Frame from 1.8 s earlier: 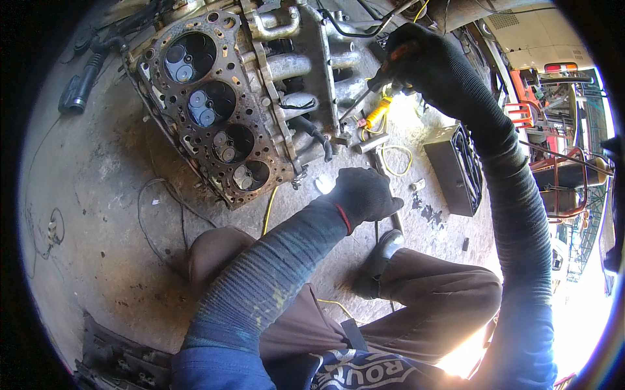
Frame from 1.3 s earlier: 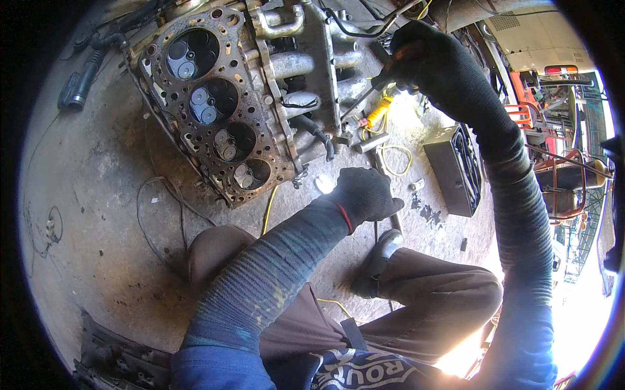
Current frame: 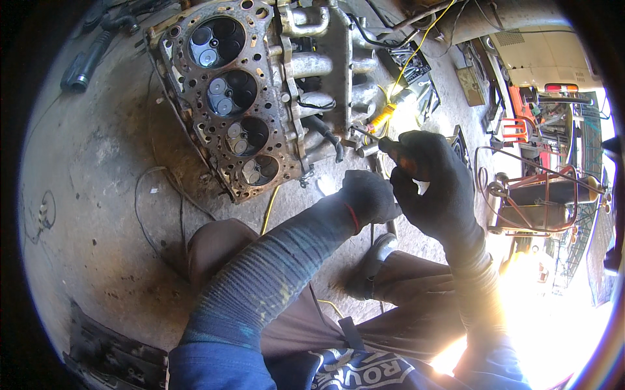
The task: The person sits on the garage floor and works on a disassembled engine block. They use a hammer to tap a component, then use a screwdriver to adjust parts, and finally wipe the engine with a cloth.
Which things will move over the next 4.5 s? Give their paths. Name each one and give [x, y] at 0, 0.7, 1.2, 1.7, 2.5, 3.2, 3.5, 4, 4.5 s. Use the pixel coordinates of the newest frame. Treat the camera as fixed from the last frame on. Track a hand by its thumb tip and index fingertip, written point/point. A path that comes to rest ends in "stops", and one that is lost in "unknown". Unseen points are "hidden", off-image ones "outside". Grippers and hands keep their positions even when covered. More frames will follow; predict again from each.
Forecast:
screwdriver with black and orange handle: [386, 144] [388, 155] [391, 159] [394, 157] [433, 158] [373, 188] [398, 149] [393, 136] [391, 134]
right hand: [401, 173]/[401, 144] [403, 186]/[405, 156] [407, 191]/[405, 163] [408, 190]/[411, 160] [457, 178]/[466, 154] [378, 207]/[373, 196] [406, 160]/[402, 152] [405, 143]/[404, 143] [403, 140]/[401, 139]

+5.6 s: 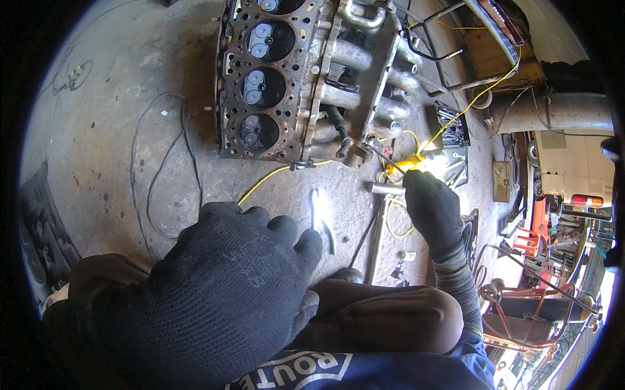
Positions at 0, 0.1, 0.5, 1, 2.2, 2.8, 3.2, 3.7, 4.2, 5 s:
screwdriver with black and orange handle: [403, 174] [403, 174] [403, 174] [403, 174] [402, 175] [405, 174] [416, 177] [399, 174] [393, 166] [412, 139]
left hand: [307, 305]/[292, 242] [307, 306]/[291, 242] [306, 306]/[291, 243] [303, 304]/[290, 241] [304, 306]/[290, 239] [303, 301]/[291, 233] [283, 289]/[280, 229] [271, 199]/[276, 164] [295, 171]/[291, 157] [334, 210]/[333, 151]
right hand: [410, 185]/[410, 183] [411, 185]/[412, 185] [409, 186]/[410, 184] [412, 185]/[413, 187] [410, 187]/[412, 187] [411, 186]/[413, 187] [422, 195]/[419, 180] [402, 185]/[401, 179] [400, 177]/[399, 170] [417, 146]/[415, 138]

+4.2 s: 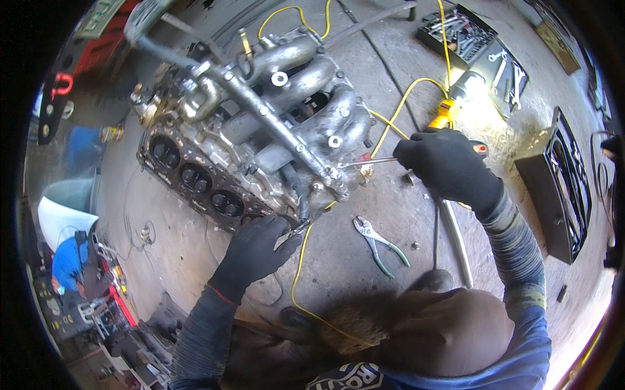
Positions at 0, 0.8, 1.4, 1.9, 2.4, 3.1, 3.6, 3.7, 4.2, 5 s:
screwdriver with black and orange handle: [398, 159] [385, 121] [386, 122] [393, 127] [400, 135] [414, 157] [385, 168] [382, 169] [383, 170] [385, 175]
left hand: [297, 239]/[286, 230] [271, 303]/[257, 253] [271, 291]/[254, 249] [272, 297]/[255, 252] [271, 299]/[255, 252] [254, 269]/[247, 242] [302, 255]/[296, 244] [311, 257]/[307, 247] [330, 246]/[324, 234] [329, 247]/[324, 229]
right hand: [414, 165]/[409, 157] [396, 123]/[386, 117] [395, 123]/[385, 119] [407, 131]/[392, 124] [413, 142]/[401, 133] [427, 164]/[419, 155] [400, 173]/[393, 164] [397, 176]/[390, 166] [396, 177]/[393, 168] [396, 182]/[395, 174]

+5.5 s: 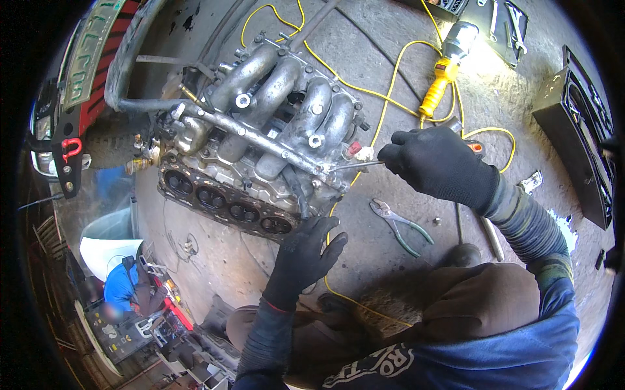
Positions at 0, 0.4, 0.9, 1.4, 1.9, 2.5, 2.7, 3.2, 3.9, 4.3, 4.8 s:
screwdriver with black and orange handle: [383, 162] [385, 162] [388, 166] [393, 171] [401, 155] [378, 115] [372, 111] [369, 110] [392, 115] [397, 145] [395, 143]
left hand: [343, 238]/[334, 221] [345, 239]/[336, 222] [346, 256]/[338, 234] [329, 349]/[323, 313] [314, 362]/[304, 326] [330, 315]/[320, 287] [341, 314]/[332, 287] [341, 323]/[329, 294] stops
right hand: [398, 164]/[398, 160] [397, 166]/[397, 160] [405, 173]/[401, 163] [406, 181]/[396, 170] [415, 163]/[401, 153] [392, 117]/[374, 114] [386, 112]/[371, 111] [381, 112]/[370, 111] [400, 120]/[388, 115] [416, 150]/[394, 143] [417, 148]/[393, 142]

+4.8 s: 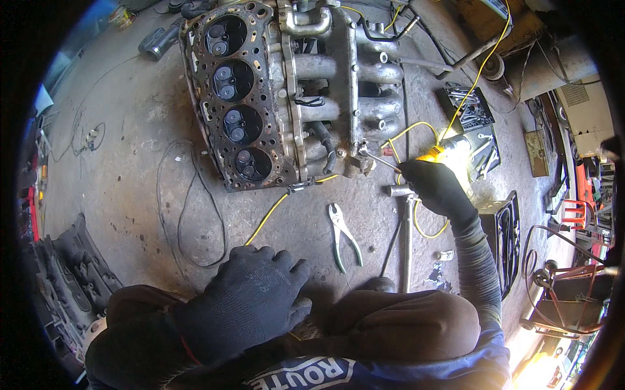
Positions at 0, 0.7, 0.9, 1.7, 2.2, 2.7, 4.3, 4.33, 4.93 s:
screwdriver with black and orange handle: [400, 171] [405, 171] [411, 179] [453, 265] [443, 250] [379, 256] [342, 231] [342, 231] [337, 225]
crumpled silver sealant tube: [444, 255] [444, 255] [444, 255] [444, 255] [400, 240] [326, 213] [276, 198] [276, 200] [270, 202]
left hand: [303, 305]/[294, 269] [301, 304]/[295, 268] [290, 304]/[293, 267] [299, 250]/[310, 221] [293, 265]/[300, 233] [333, 231]/[333, 228] [280, 217]/[281, 200] [277, 220]/[279, 201] [273, 190]/[281, 188]
right hand: [412, 183]/[401, 168] [413, 182]/[406, 171] [422, 193]/[415, 177] [445, 262]/[449, 263] [439, 257]/[443, 251] [347, 252]/[347, 233] [345, 237]/[334, 245] [346, 236]/[334, 245] [340, 233]/[331, 236]

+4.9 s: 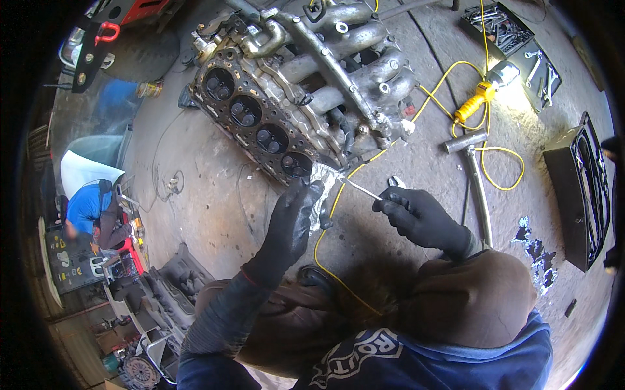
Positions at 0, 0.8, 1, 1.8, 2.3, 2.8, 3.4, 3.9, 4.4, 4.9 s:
screwdriver with black and orange handle: [382, 200] [380, 202] [379, 205] [420, 170] [425, 135] [426, 131] [425, 131] [429, 134] [425, 128] [424, 126]
crumpled silver sealant tube: [320, 193] [323, 192] [325, 188] [310, 188] [320, 190] [326, 192] [335, 192] [335, 191] [339, 191] [354, 177]
left hand: [309, 184]/[320, 180] [322, 185]/[330, 181] [324, 187]/[327, 180] [307, 184]/[312, 173] [315, 192]/[319, 173] [320, 195]/[320, 174] [326, 198]/[330, 181] [324, 197]/[329, 178] [301, 207]/[305, 182] [276, 217]/[277, 187]
right hand: [385, 207]/[381, 212] [384, 209]/[379, 213] [382, 211]/[377, 219] [425, 181]/[420, 167] [433, 146]/[429, 135] [435, 145]/[430, 133] [433, 139]/[432, 133] [437, 144]/[435, 135] [436, 138]/[439, 133] [436, 133]/[438, 132]

